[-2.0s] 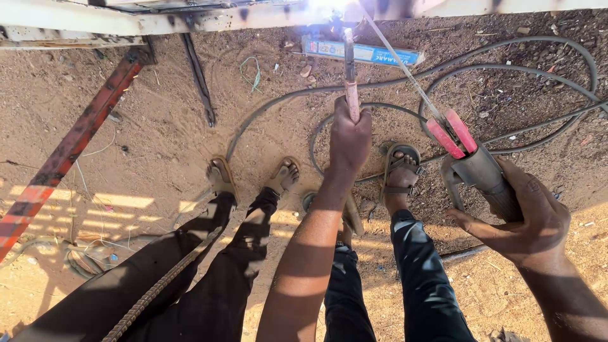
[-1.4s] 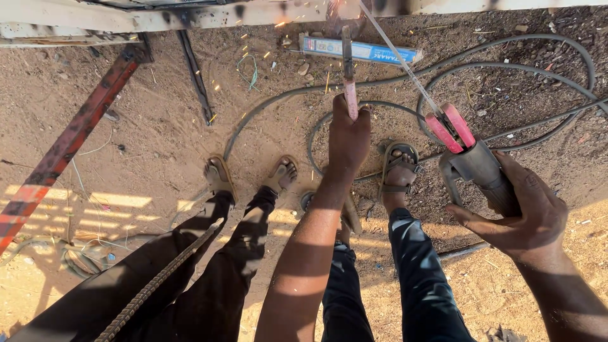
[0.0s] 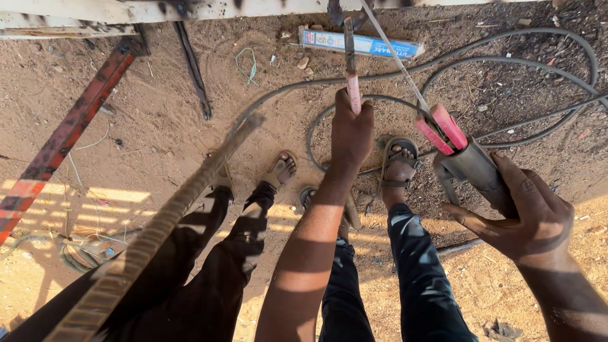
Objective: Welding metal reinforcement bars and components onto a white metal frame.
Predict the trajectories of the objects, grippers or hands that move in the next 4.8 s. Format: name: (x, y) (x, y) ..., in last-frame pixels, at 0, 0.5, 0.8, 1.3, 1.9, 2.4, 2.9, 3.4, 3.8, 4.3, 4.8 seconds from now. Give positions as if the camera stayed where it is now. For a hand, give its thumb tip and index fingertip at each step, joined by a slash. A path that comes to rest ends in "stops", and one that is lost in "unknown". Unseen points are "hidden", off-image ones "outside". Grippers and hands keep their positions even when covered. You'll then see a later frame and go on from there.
electrode holder with red jaws and welding rod: (469, 161) (469, 157) (486, 195) (482, 242) (451, 221) (439, 202) (434, 201) (425, 201) (425, 200) (422, 200) (419, 202)
pink-handled pliers: (351, 76) (352, 73) (350, 74) (357, 172) (366, 291) (372, 295) stops
dark metal ring: (347, 10) (345, 10) (346, 11) outside stops
left hand: (368, 104)/(354, 98) (367, 105)/(358, 105) (368, 103)/(354, 95) (363, 196)/(362, 192) (355, 313)/(362, 286) (370, 316)/(372, 300) (364, 303)/(353, 291) (368, 302)/(356, 292) (365, 315)/(356, 290) stops
right hand: (446, 209)/(498, 154) (447, 206)/(497, 150) (456, 234)/(512, 196) (460, 282)/(490, 255) (431, 240)/(434, 232) (426, 224)/(431, 225) (424, 224)/(429, 223) (416, 225)/(421, 229) (417, 225)/(423, 229) (415, 227)/(418, 228) (411, 228)/(416, 230)

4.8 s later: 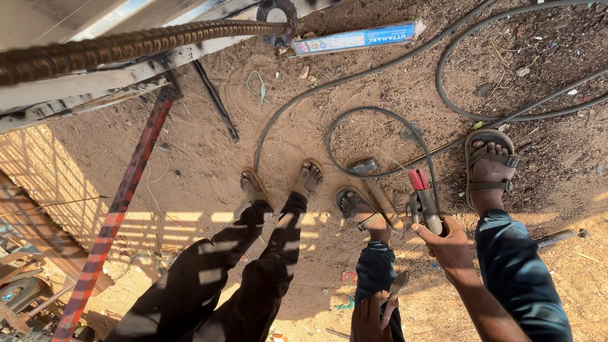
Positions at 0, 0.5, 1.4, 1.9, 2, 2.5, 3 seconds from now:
electrode holder with red jaws and welding rod: (425, 199) (408, 192) (364, 125) (365, 121) (363, 122) (364, 120) (362, 117)
pink-handled pliers: (392, 298) (394, 297) (405, 303) stops
left hand: (386, 318)/(376, 293) (388, 318)/(381, 292) (399, 318)/(393, 298) stops
right hand: (415, 228)/(426, 229) (402, 238)/(426, 188) (367, 200)/(392, 120) (368, 196)/(391, 118) (368, 197)/(390, 117) (373, 195)/(392, 119) (370, 193)/(392, 115)

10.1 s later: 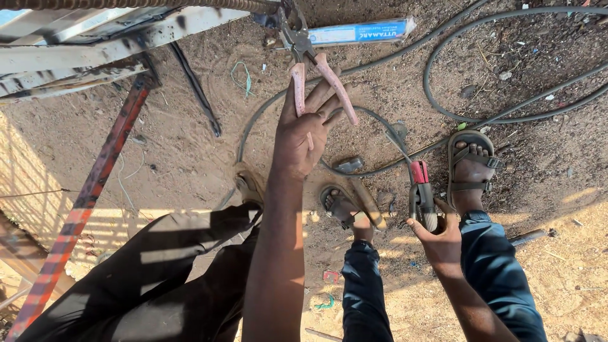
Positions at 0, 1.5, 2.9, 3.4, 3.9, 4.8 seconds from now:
electrode holder with red jaws and welding rod: (423, 194) (421, 189) (418, 189) (509, 187) outside (599, 153)
pink-handled pliers: (307, 65) (278, 64) (273, 67) (414, 78) (436, 55) (431, 59)
dark metal ring: (274, 8) outside (306, 16) outside outside outside
left hand: (321, 121)/(304, 65) (297, 108)/(300, 92) (278, 123)/(265, 120) (435, 122)/(424, 98) (455, 97)/(444, 70) (453, 103)/(440, 71)
right hand: (409, 220)/(436, 200) (410, 216)/(431, 197) (410, 216)/(430, 195) (486, 221)/(519, 196) (587, 259)/outside (549, 226)/outside

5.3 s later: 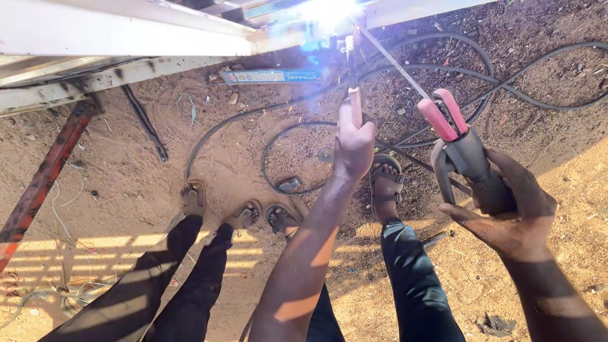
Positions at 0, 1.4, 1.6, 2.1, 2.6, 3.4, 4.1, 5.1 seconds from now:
electrode holder with red jaws and welding rod: (467, 155) (465, 145) (461, 146) (454, 146) (461, 152) (476, 260) outside (479, 203)
pink-handled pliers: (354, 87) (353, 86) (353, 87) (352, 87) (346, 86) (338, 220) outside (480, 298)
dark metal ring: (344, 26) (340, 24) (340, 24) (338, 26) (333, 26) (226, 83) stops
left hand: (368, 121)/(362, 108) (370, 119)/(363, 101) (370, 119)/(363, 104) (370, 118)/(363, 100) (364, 119)/(351, 93) (345, 240)/(334, 229) (225, 262)/(227, 256) (478, 320)/(456, 294)
right hand: (442, 210)/(490, 151) (440, 202)/(491, 140) (438, 203)/(486, 144) (435, 203)/(479, 147) (440, 214)/(494, 153) (469, 308)/(497, 266) outside (528, 272)/(515, 181)

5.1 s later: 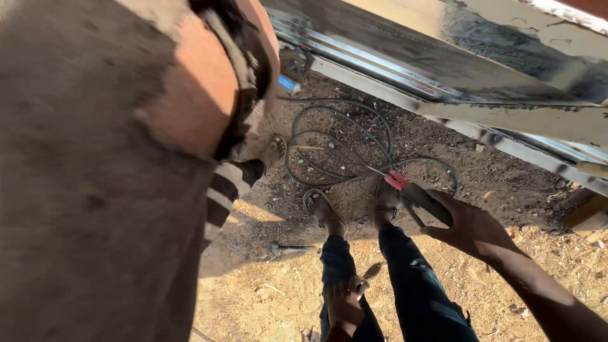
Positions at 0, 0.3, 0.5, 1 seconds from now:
electrode holder with red jaws and welding rod: (415, 196) (418, 191) (420, 194) (389, 222)
pink-handled pliers: (364, 281) (365, 273) (368, 280) (350, 269)
left hand: (356, 295)/(350, 275) (360, 293)/(359, 271) (358, 290)/(358, 275) (344, 281)/(342, 263)
right hand: (422, 232)/(433, 194) (424, 223)/(431, 188) (422, 225)/(432, 198) (384, 247)/(402, 225)

